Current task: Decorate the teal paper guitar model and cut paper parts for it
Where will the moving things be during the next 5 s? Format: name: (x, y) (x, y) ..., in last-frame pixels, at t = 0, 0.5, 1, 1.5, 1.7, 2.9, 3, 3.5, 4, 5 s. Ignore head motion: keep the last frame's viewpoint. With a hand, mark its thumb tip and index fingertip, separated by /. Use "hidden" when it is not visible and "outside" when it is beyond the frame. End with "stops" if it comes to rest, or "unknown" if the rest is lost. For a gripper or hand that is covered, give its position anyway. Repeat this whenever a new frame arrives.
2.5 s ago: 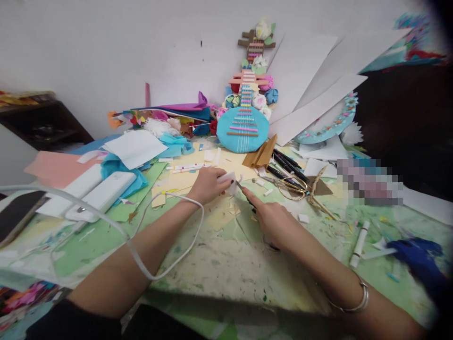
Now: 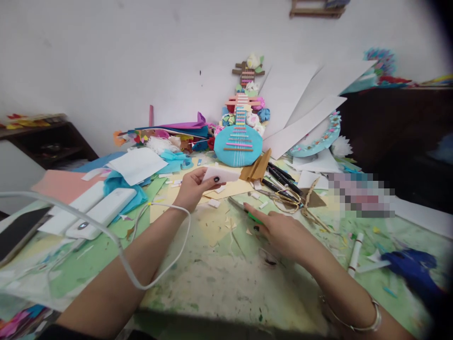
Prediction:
green utility knife: (255, 220) (266, 230) stops
large white paper cutout: (221, 176) (229, 185) (226, 185) (224, 182) (223, 181) (224, 183) (225, 183) (225, 183) (226, 184) (232, 190)
gold scissors: (279, 198) (279, 198) (273, 195) (269, 202) (266, 211) (257, 210) (258, 209) stops
left hand: (220, 179)/(219, 172) (226, 187)/(228, 180) (224, 185)/(220, 179) (220, 180)/(220, 176) (219, 180)/(220, 176) (221, 183)/(221, 178) (221, 182)/(221, 178) (221, 181)/(222, 178) (225, 183)/(223, 181) (230, 188)/(229, 186)
right hand: (261, 227)/(247, 204) (292, 202)/(288, 198) (280, 198)/(281, 198) (262, 200)/(267, 198) (254, 214)/(269, 211) (247, 220)/(270, 217) (247, 217)/(269, 217) (249, 215)/(271, 213) stops

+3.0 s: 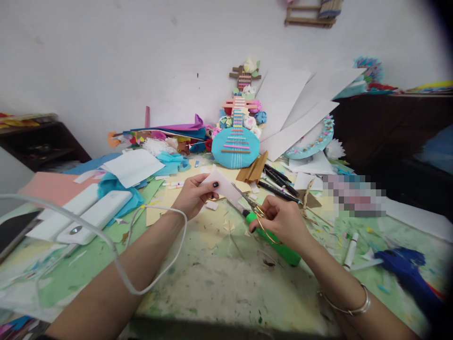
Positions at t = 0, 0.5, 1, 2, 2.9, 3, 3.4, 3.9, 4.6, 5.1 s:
green utility knife: (265, 230) (265, 230) (265, 230) (265, 230) (272, 227) (275, 220) (283, 212) (281, 215) (278, 219) (278, 219)
large white paper cutout: (223, 185) (223, 184) (224, 186) (231, 192) (224, 226) (221, 226) (216, 222) stops
small white paper piece: (211, 205) (211, 205) (211, 205) (211, 205) (211, 205) (211, 205) (211, 205) (211, 205) (214, 204) (238, 213)
left hand: (220, 184)/(220, 180) (220, 183)/(220, 180) (223, 185)/(222, 183) (228, 190)/(228, 188) (220, 221)/(212, 223) (220, 218)/(205, 225) (214, 201)/(206, 203) (220, 198)/(210, 201) (214, 205)/(214, 202) (241, 218)/(237, 212)
right hand: (245, 219)/(268, 219) (248, 217)/(269, 214) (247, 217)/(269, 215) (246, 214)/(268, 216) (261, 219)/(260, 214) (265, 212)/(265, 207) (275, 205)/(276, 200) (269, 202)/(269, 196) (261, 204)/(256, 198) (247, 214)/(238, 208)

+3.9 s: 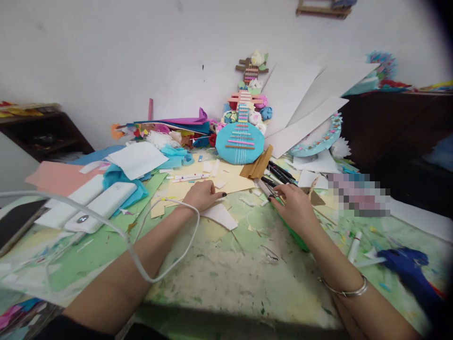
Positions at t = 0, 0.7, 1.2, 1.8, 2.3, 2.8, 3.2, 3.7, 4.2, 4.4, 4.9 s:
large white paper cutout: (220, 216) (220, 216) (220, 216) (220, 216) (211, 218) (237, 196) (248, 209) stops
small white paper piece: (219, 199) (220, 198) (249, 206) (263, 193) (262, 194) (263, 195) (256, 199) (256, 199) hidden hidden hidden
left hand: (224, 193)/(214, 196) (218, 200)/(218, 196) (247, 213)/(242, 207) (225, 177)/(212, 189) (207, 224)/(218, 207) (237, 188)/(228, 184) (256, 205)/(248, 197) stops
right hand: (273, 198)/(273, 193) (266, 199)/(262, 194) (253, 209)/(244, 203) (268, 193)/(266, 188) (267, 198)/(259, 188) (266, 198)/(264, 193) (261, 201)/(257, 200) (262, 201)/(255, 201) (258, 202)/(254, 195) stops

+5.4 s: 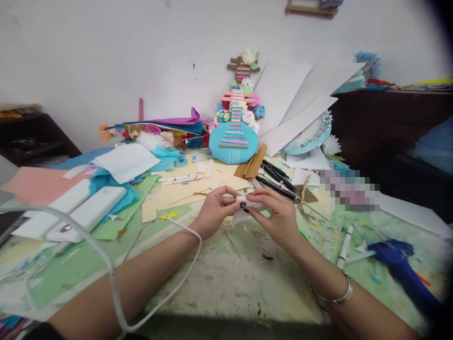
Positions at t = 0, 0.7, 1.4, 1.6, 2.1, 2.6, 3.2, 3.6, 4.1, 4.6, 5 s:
green utility knife: (282, 215) (282, 215) (282, 215) (282, 215) (282, 215) (268, 197) (250, 200) stops
large white paper cutout: (244, 208) (243, 210) (243, 211) (243, 210) (230, 188) (226, 186) stops
left hand: (247, 202)/(239, 198) (248, 206)/(244, 200) (248, 207)/(248, 201) (248, 207)/(249, 202) (230, 185)/(225, 182) (227, 184)/(221, 181) (224, 179)/(221, 179) (223, 178)/(222, 178) (227, 183)/(222, 178) (227, 189)/(226, 183) (227, 188)/(226, 184)
right hand: (251, 204)/(246, 199) (248, 208)/(243, 204) (250, 207)/(244, 203) (250, 208)/(243, 203) (269, 208)/(282, 207) (267, 200)/(269, 207) (252, 207)/(247, 205) (254, 203)/(247, 203) (251, 204)/(248, 205) stops

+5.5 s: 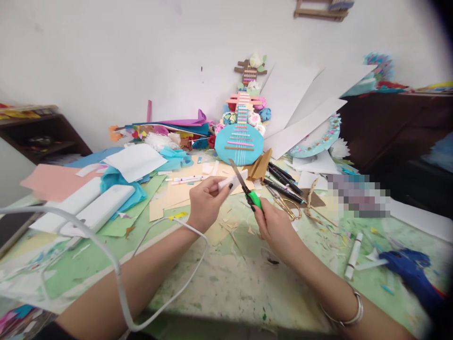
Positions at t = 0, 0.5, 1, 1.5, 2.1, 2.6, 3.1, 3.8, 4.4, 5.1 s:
green utility knife: (256, 201) (255, 203) (257, 202) (256, 203) (253, 205) (253, 206) (254, 205) (252, 206) (251, 208) (265, 201)
large white paper cutout: (233, 181) (232, 179) (237, 185) (235, 184) (231, 178) (229, 177) (235, 183) (232, 179) (228, 177) (242, 197)
left hand: (230, 187)/(228, 180) (230, 187)/(229, 180) (236, 192)/(236, 188) (233, 190)/(233, 185) (228, 185)/(227, 177) (227, 184)/(225, 176) (233, 189)/(233, 183) (230, 184)/(229, 178) (228, 183)/(225, 175) (242, 189)/(238, 186)

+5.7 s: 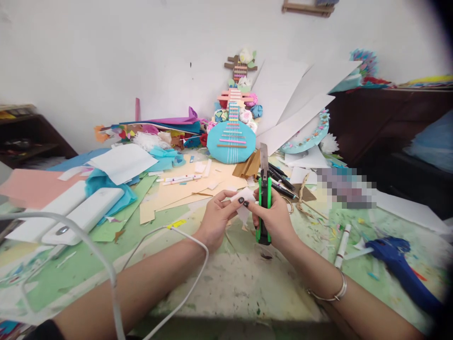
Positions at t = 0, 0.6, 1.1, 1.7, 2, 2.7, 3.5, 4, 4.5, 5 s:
green utility knife: (265, 195) (265, 195) (252, 198) (251, 201) (246, 205) (248, 202) (252, 203) (242, 211) (243, 210) (245, 215)
large white paper cutout: (243, 203) (245, 208) (244, 214) (227, 189) (224, 189) (217, 187) (222, 187) (221, 190) (221, 191) (223, 195)
left hand: (246, 198)/(239, 197) (249, 205)/(243, 203) (241, 223)/(240, 222) (223, 194)/(221, 194) (223, 192)/(220, 195) (212, 191)/(209, 193) (219, 192)/(217, 194) (220, 194)/(218, 195) (222, 194)/(219, 196) (226, 199)/(222, 200)
right hand: (246, 201)/(257, 195) (249, 205)/(258, 196) (248, 218)/(247, 206) (251, 209)/(244, 202) (249, 212)/(239, 189) (251, 209)/(242, 189) (252, 209)/(245, 189) (244, 216)/(232, 193) stops

